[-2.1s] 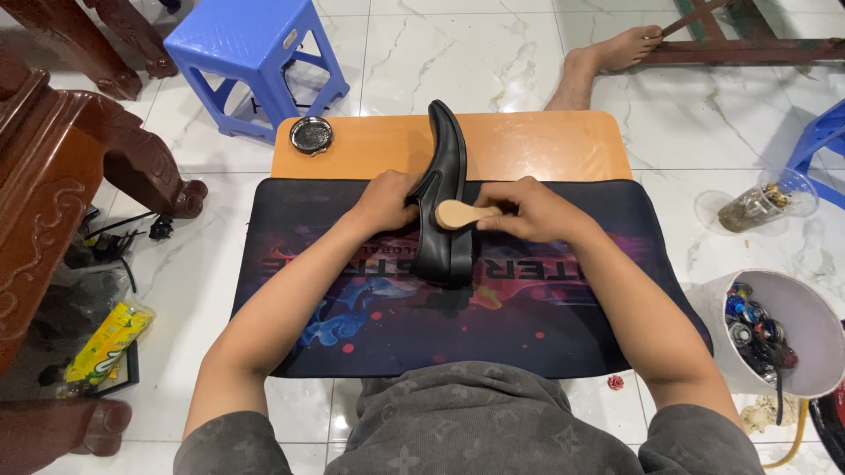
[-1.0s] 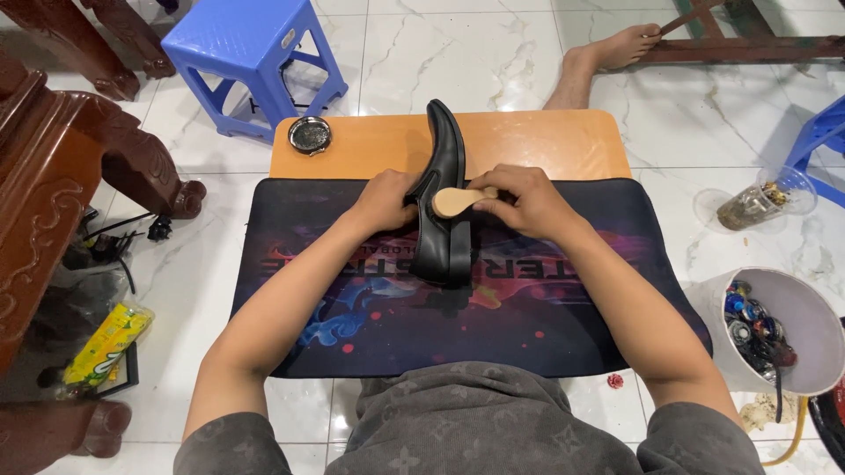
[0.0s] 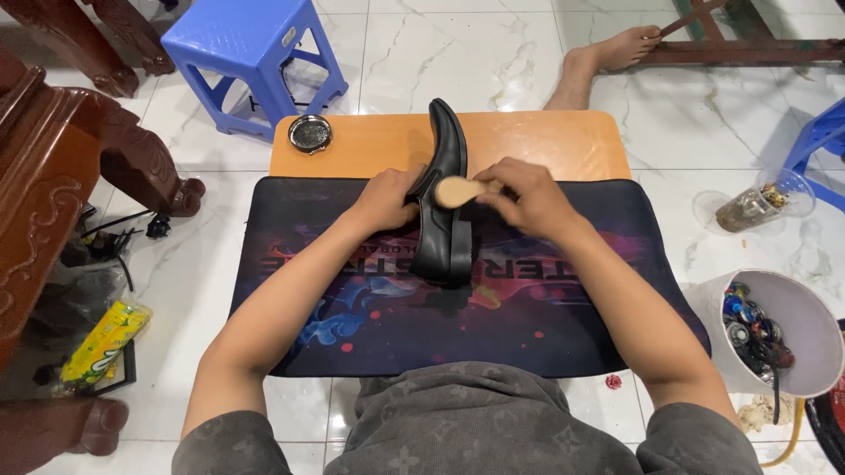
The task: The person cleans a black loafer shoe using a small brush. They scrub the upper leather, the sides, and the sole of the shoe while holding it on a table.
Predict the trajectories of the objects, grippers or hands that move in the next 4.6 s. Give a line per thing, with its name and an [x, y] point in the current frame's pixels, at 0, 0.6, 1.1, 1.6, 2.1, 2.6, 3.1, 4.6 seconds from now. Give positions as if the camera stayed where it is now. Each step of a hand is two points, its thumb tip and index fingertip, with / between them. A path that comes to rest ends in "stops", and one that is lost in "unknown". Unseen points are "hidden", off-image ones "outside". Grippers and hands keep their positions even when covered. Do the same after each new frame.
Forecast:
black leather loafer: [444, 195] [442, 196] [442, 196] [430, 216] [428, 216] [427, 217] [429, 216] [429, 223]
small wooden shoe brush: [462, 191] [464, 187] [476, 169] [468, 193] [401, 238] [390, 249] [385, 260] [410, 219]
left hand: [414, 206]/[425, 173] [411, 206]/[424, 174] [414, 204]/[427, 176] [425, 210]/[444, 188] [410, 204]/[436, 182] [417, 214]/[439, 200] [426, 221]/[432, 207] [426, 221]/[423, 210]
right hand: [478, 199]/[478, 180] [480, 196]/[481, 176] [485, 186]/[479, 149] [490, 180]/[463, 167] [412, 230]/[401, 209] [378, 273]/[377, 217] [388, 276]/[393, 247] [401, 246]/[400, 227]

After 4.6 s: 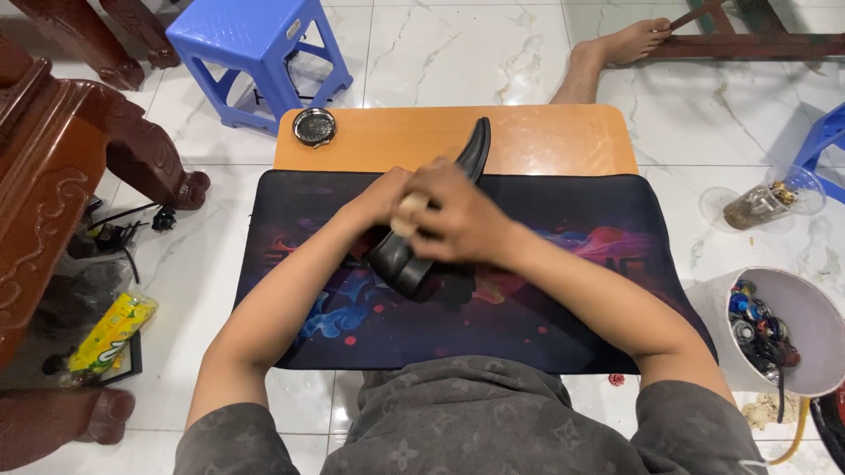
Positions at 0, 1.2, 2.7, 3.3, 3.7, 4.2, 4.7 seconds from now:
black leather loafer: [432, 214] [431, 202] [433, 196] [433, 194] [432, 193] [441, 195] [443, 194]
small wooden shoe brush: [412, 208] [404, 248] [410, 174] [413, 201] [410, 192] [412, 193] [421, 180]
left hand: [429, 212]/[426, 201] [433, 199]/[436, 173] [420, 191]/[414, 192] [422, 183]/[423, 179] [419, 185]/[414, 186] [431, 197]/[426, 181] [419, 193]/[425, 183]
right hand: [403, 235]/[402, 216] [387, 277]/[371, 245] [400, 194]/[395, 164] [406, 223]/[410, 197] [402, 216]/[397, 189] [405, 218]/[409, 191] [415, 208]/[422, 176]

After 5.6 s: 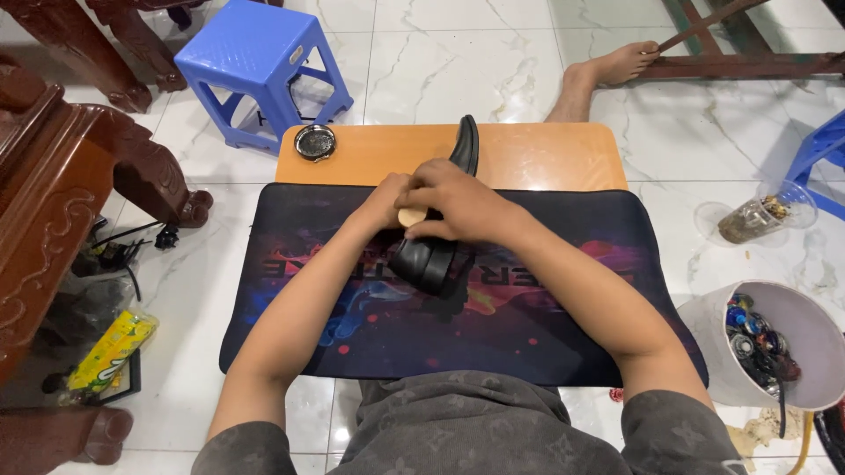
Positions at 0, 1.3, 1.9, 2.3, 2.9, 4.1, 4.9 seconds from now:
small wooden shoe brush: [413, 211] [425, 195] [424, 214] [426, 229] [433, 197] [416, 267] [446, 227]
left hand: [417, 201]/[419, 195] [420, 218]/[423, 197] [422, 205]/[432, 195] [420, 207]/[430, 197] [419, 208]/[434, 194] [427, 216]/[439, 194] [431, 209]/[439, 199]
right hand: [405, 239]/[407, 207] [417, 223]/[421, 185] [418, 245]/[417, 211] [417, 260]/[416, 225] [421, 223]/[432, 194] [411, 294]/[414, 254] [446, 256]/[436, 199]

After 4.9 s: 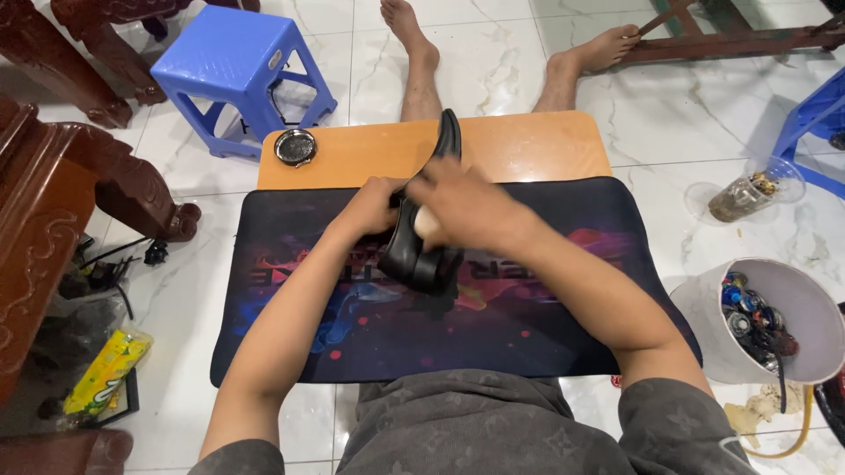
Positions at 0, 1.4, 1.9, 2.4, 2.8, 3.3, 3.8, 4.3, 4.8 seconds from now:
black leather loafer: [428, 208] [423, 206] [424, 202] [425, 204] [432, 216] [442, 247] [449, 262] [429, 245] [421, 242]
small wooden shoe brush: [428, 218] [436, 187] [449, 153] [442, 148] [446, 129] [431, 146] [418, 168] stops
left hand: [413, 201]/[421, 191] [405, 206]/[412, 195] [405, 206]/[415, 196] [405, 206]/[415, 195] [397, 222]/[413, 216] [393, 230]/[423, 218] [394, 167]/[404, 164] [386, 158]/[395, 156] [373, 161]/[391, 145]
right hand: [430, 246]/[416, 190] [428, 217]/[430, 171] [438, 180]/[444, 140] [430, 170]/[435, 136] [443, 124]/[440, 118] [439, 137]/[438, 162] [414, 170]/[402, 159] [418, 170]/[410, 154] [423, 183]/[408, 158]

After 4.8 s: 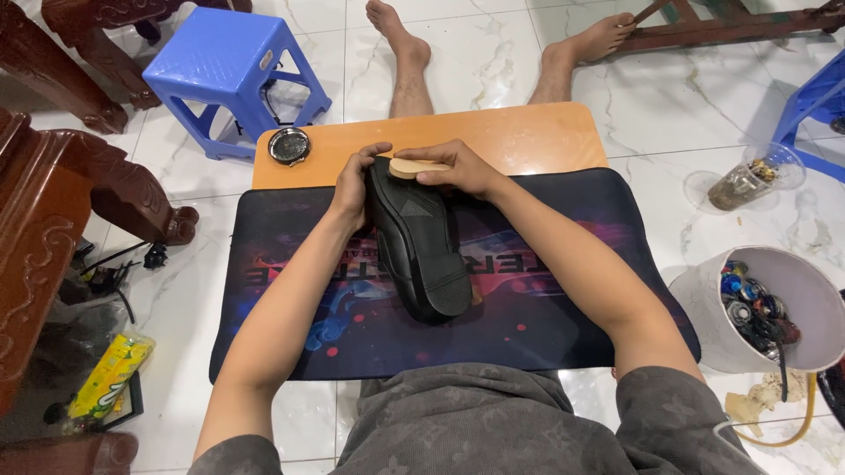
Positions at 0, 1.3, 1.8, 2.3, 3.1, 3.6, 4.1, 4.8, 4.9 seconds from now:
black leather loafer: [417, 239] [435, 260] [436, 263] [436, 263] [439, 258] [426, 265] [429, 270] [423, 273] [422, 273]
small wooden shoe brush: [415, 168] [411, 165] [417, 168] [422, 175] [416, 167] [403, 184] [396, 187] [414, 186] [411, 182]
left hand: [367, 160]/[386, 143] [403, 182]/[411, 157] [402, 185]/[415, 159] [403, 185]/[415, 158] [394, 162]/[416, 159] [387, 169]/[400, 150] [395, 179]/[397, 184] [392, 176]/[404, 183] [391, 177]/[406, 183]
right hand: [417, 180]/[401, 155] [421, 149]/[435, 176] [426, 155]/[447, 180] [430, 164]/[450, 190] [420, 156]/[441, 179] [401, 182]/[424, 191] [396, 183]/[420, 194] [414, 174]/[445, 190] [410, 168]/[442, 190]

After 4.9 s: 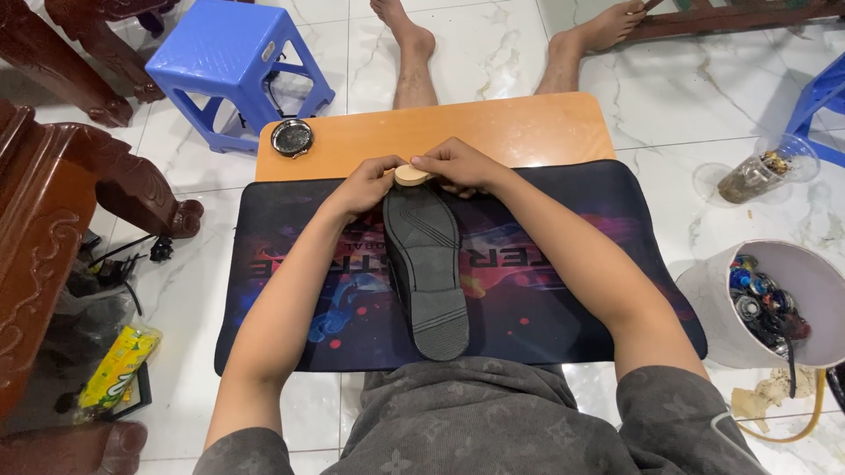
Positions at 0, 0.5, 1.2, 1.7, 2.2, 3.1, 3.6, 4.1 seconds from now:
black leather loafer: [426, 267] [428, 268] [427, 270] [427, 301] [426, 295] [418, 278] [399, 243] [394, 226]
small wooden shoe brush: [415, 174] [409, 184] [408, 212] [402, 302] [399, 265] [415, 315] [409, 278] [423, 228]
left hand: [395, 169]/[410, 175] [398, 170]/[409, 176] [403, 168]/[414, 175] [428, 190]/[428, 206] [431, 202]/[437, 205] [442, 208]/[431, 203] [405, 176]/[397, 174] [385, 159]/[377, 163]
right hand: [414, 159]/[447, 182] [408, 172]/[443, 189] [405, 192]/[405, 196] [392, 338]/[386, 275] [382, 285]/[382, 250] [398, 340]/[398, 297] [391, 300]/[409, 260] [406, 241]/[433, 207]

